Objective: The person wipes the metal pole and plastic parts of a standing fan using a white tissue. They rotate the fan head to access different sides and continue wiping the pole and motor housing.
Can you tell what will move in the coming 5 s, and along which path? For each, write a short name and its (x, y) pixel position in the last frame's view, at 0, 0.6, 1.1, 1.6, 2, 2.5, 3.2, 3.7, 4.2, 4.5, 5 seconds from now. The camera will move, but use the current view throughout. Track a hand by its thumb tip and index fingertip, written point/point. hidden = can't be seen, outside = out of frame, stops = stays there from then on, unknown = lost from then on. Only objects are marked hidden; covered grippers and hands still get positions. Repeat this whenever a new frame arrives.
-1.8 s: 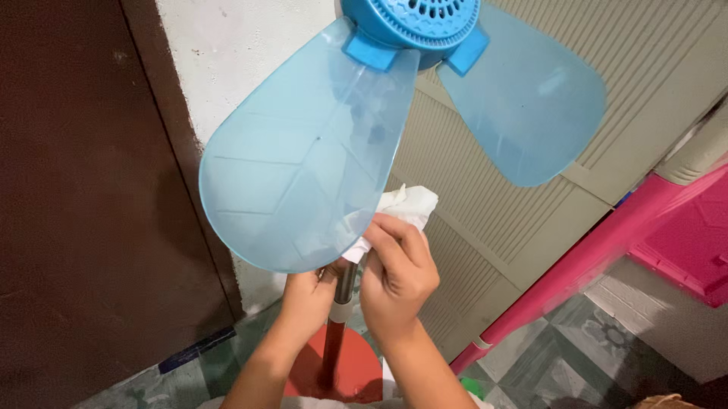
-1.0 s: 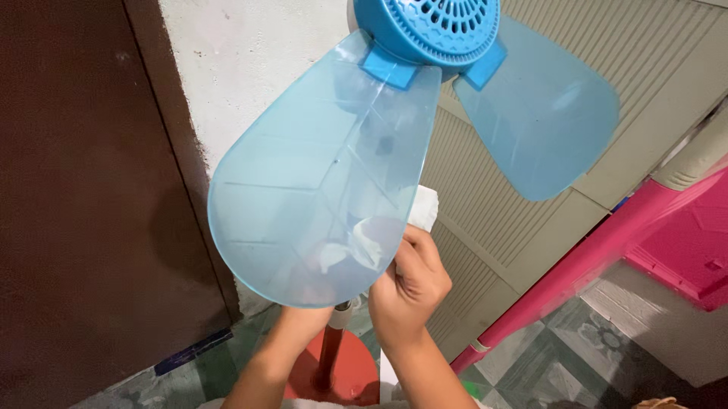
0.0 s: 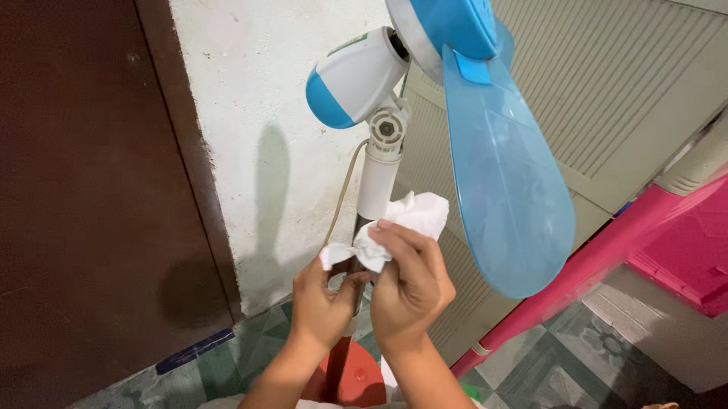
left hand: (365, 269)/(356, 255) (364, 270)/(356, 256) (365, 270)/(359, 257) (363, 271)/(357, 257) (362, 266)/(349, 254) (357, 265)/(344, 249) (358, 261)/(341, 247) (358, 261)/(340, 244) (354, 266)/(338, 253) stops
right hand: (399, 259)/(381, 231) (397, 257)/(379, 235) (398, 258)/(382, 237) (398, 259)/(382, 236) (395, 257)/(378, 231) (385, 255)/(371, 234) (383, 241)/(373, 223) (383, 246)/(371, 225) (387, 246)/(373, 225) (382, 249)/(368, 232) (389, 251)/(376, 227)

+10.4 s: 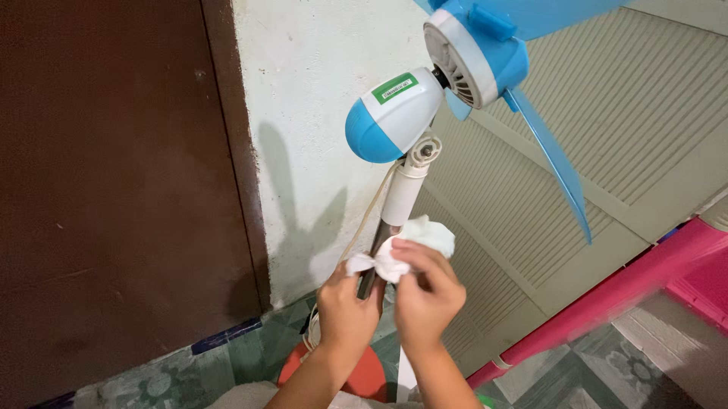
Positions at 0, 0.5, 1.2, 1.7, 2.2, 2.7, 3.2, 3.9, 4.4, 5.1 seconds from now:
crumpled white tissue: (407, 241) (411, 242) (401, 251) (402, 255) (404, 257) (409, 253) (407, 259) (400, 269) (397, 272) (395, 274)
left hand: (381, 275)/(368, 262) (382, 274)/(368, 260) (381, 275)/(367, 255) (382, 276)/(368, 259) (379, 278)/(368, 258) (364, 287)/(370, 253) (360, 286)/(369, 250) (362, 284)/(366, 252) (363, 283)/(367, 254) (358, 274)/(366, 252)
right hand: (410, 271)/(398, 251) (408, 262)/(403, 249) (399, 279)/(388, 268) (400, 283)/(389, 270) (404, 284)/(392, 267) (407, 278)/(399, 265) (404, 288)/(392, 271) (396, 296)/(384, 284) (394, 292)/(387, 284) (390, 301)/(383, 288)

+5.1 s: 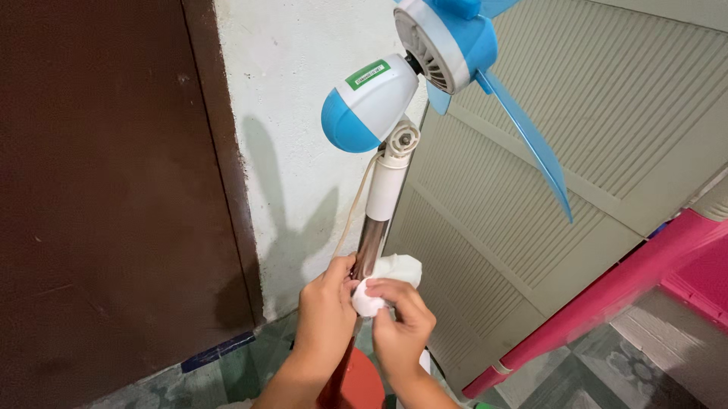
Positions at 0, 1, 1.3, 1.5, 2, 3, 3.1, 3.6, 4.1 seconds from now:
blue and white standing fan: (396, 157) (391, 157) (390, 157) (391, 154) (390, 149) (385, 169) (380, 167) (394, 163) (391, 166)
crumpled white tissue: (384, 278) (382, 285) (382, 284) (382, 285) (380, 290) (370, 298) (369, 297) (370, 297) (373, 291)
left hand: (346, 279)/(354, 257) (342, 279)/(349, 259) (340, 280)/(350, 258) (340, 278)/(350, 257) (342, 273)/(351, 254) (343, 262)/(339, 266) (336, 250)/(327, 258) (357, 264)/(371, 259) (358, 273)/(370, 265)

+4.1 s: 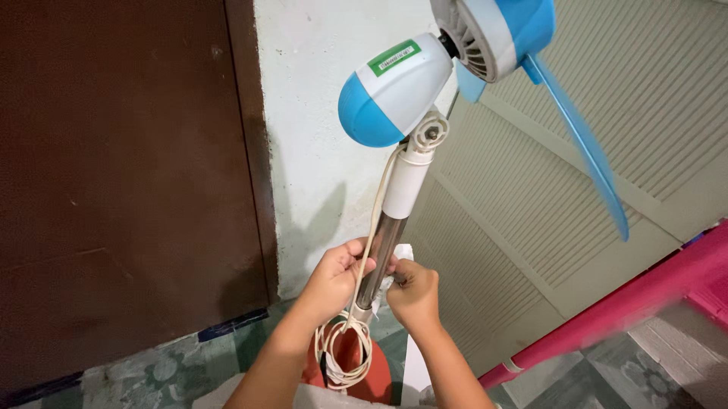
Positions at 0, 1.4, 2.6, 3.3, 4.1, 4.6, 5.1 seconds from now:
crumpled white tissue: (389, 278) (448, 200) (430, 184) (443, 182) (434, 188) (437, 193) (431, 195)
left hand: (376, 259)/(389, 251) (374, 261)/(375, 239) stops
right hand: (398, 280)/(389, 272) (453, 228)/(456, 205) (428, 221)/(413, 194) (430, 192)/(436, 176) (439, 222)/(427, 182) (428, 204)/(431, 183) (425, 210)/(426, 190)

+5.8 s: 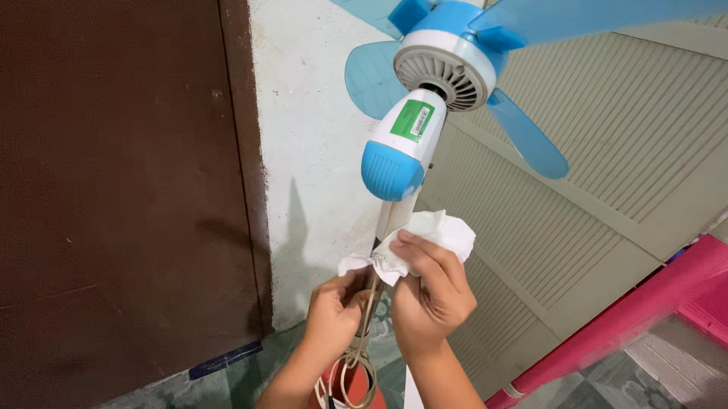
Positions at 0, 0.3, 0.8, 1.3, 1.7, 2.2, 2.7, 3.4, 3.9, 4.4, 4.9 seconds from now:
blue and white standing fan: (405, 174) (407, 174) (407, 172) (410, 180) (416, 172) (402, 176) (410, 181) (407, 186) (430, 192) stops
crumpled white tissue: (414, 239) (419, 239) (421, 238) (433, 232) (464, 227) (447, 238) (398, 252) (409, 240) (429, 240) (427, 231) (434, 230)
left hand: (368, 290)/(374, 271) (372, 289)/(376, 267) (372, 292)/(375, 274) (375, 298)/(378, 277) (386, 292)/(379, 273) (384, 288)/(373, 272) (382, 286)/(374, 275) (369, 295)/(379, 278) (392, 297)/(382, 283) (400, 299)/(391, 281) (401, 300)/(388, 284)
right hand: (413, 269)/(402, 247) (412, 250)/(414, 240) (414, 264)/(409, 245) (429, 244)/(432, 236) (457, 237)/(465, 229) (431, 259)/(438, 243) (394, 279)/(378, 263) (408, 263)/(398, 241) (412, 257)/(413, 238) (419, 261)/(410, 227) (433, 261)/(418, 232)

